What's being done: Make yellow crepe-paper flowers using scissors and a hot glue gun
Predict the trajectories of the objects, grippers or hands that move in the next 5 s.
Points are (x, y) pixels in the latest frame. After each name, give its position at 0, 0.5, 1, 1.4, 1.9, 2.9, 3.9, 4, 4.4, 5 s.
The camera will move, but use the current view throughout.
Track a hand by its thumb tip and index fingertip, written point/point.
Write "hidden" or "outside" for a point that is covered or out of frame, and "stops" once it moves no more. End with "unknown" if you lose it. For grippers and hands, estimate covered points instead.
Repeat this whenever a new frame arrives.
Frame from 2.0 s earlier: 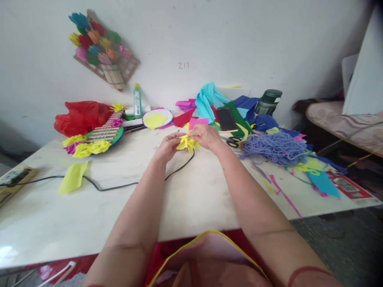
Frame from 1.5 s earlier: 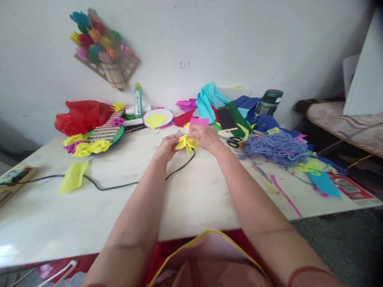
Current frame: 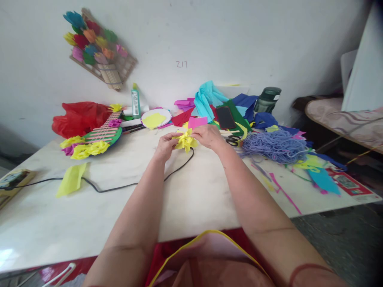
yellow crepe-paper flower: (186, 141) (185, 140) (186, 141) (187, 142) (187, 142) (185, 141) (177, 131) (176, 131) (175, 131) (168, 127)
thin wooden stick: (206, 135) (211, 135) (210, 134) (205, 135) (206, 136) (209, 136) (212, 146) (212, 148) (218, 151) (218, 151)
white hot glue gun: (180, 134) (180, 134) (180, 134) (180, 134) (180, 134) (180, 134) (180, 134) (180, 134) (181, 143) (184, 141)
left hand: (181, 140)/(182, 135) (180, 140)/(182, 134) (181, 141)/(183, 135) (181, 142)/(184, 137) (182, 143)/(185, 136) (181, 141)/(183, 136) (170, 135)/(169, 129) (170, 135)/(169, 129) (169, 134)/(168, 128) (163, 130)/(161, 125)
right hand: (191, 134)/(191, 135) (193, 133)/(195, 136) (189, 135)/(194, 135) (190, 135)/(195, 137) (190, 135)/(196, 137) (189, 134)/(197, 138) (199, 141)/(199, 142) (196, 139)/(197, 140) (181, 146)/(183, 142) (192, 145)/(189, 141)

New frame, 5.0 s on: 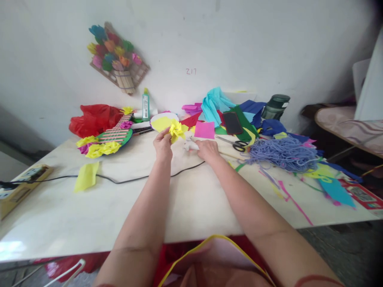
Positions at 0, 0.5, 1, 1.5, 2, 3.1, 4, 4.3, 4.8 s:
yellow crepe-paper flower: (177, 131) (179, 136) (183, 141) (183, 142) (183, 143) (183, 142) (174, 135) (180, 136) (183, 139)
thin wooden stick: (227, 155) (227, 155) hidden hidden hidden hidden hidden hidden (219, 142)
white hot glue gun: (192, 144) (204, 130) (206, 134) (205, 136) (204, 137) (204, 137) (191, 146) (189, 148) (196, 149)
left hand: (172, 133)/(170, 128) (175, 139)/(174, 134) (178, 143)/(178, 138) (178, 143)/(178, 138) (179, 142)/(178, 138) (178, 142)/(178, 138) (170, 138)/(168, 133) (174, 139)/(173, 134) (177, 140)/(177, 136)
right hand: (199, 149)/(196, 144) (199, 140)/(200, 137) (197, 142)/(202, 147) (196, 145)/(203, 150) (195, 145)/(205, 151) (195, 144)/(204, 149) (197, 150)/(193, 143) (196, 149)/(191, 142) (206, 150)/(210, 149)

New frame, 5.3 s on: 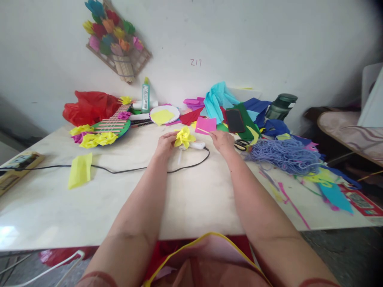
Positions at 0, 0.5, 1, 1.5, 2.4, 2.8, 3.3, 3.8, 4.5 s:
right hand: (211, 134)/(209, 135) (201, 134)/(200, 134) stops

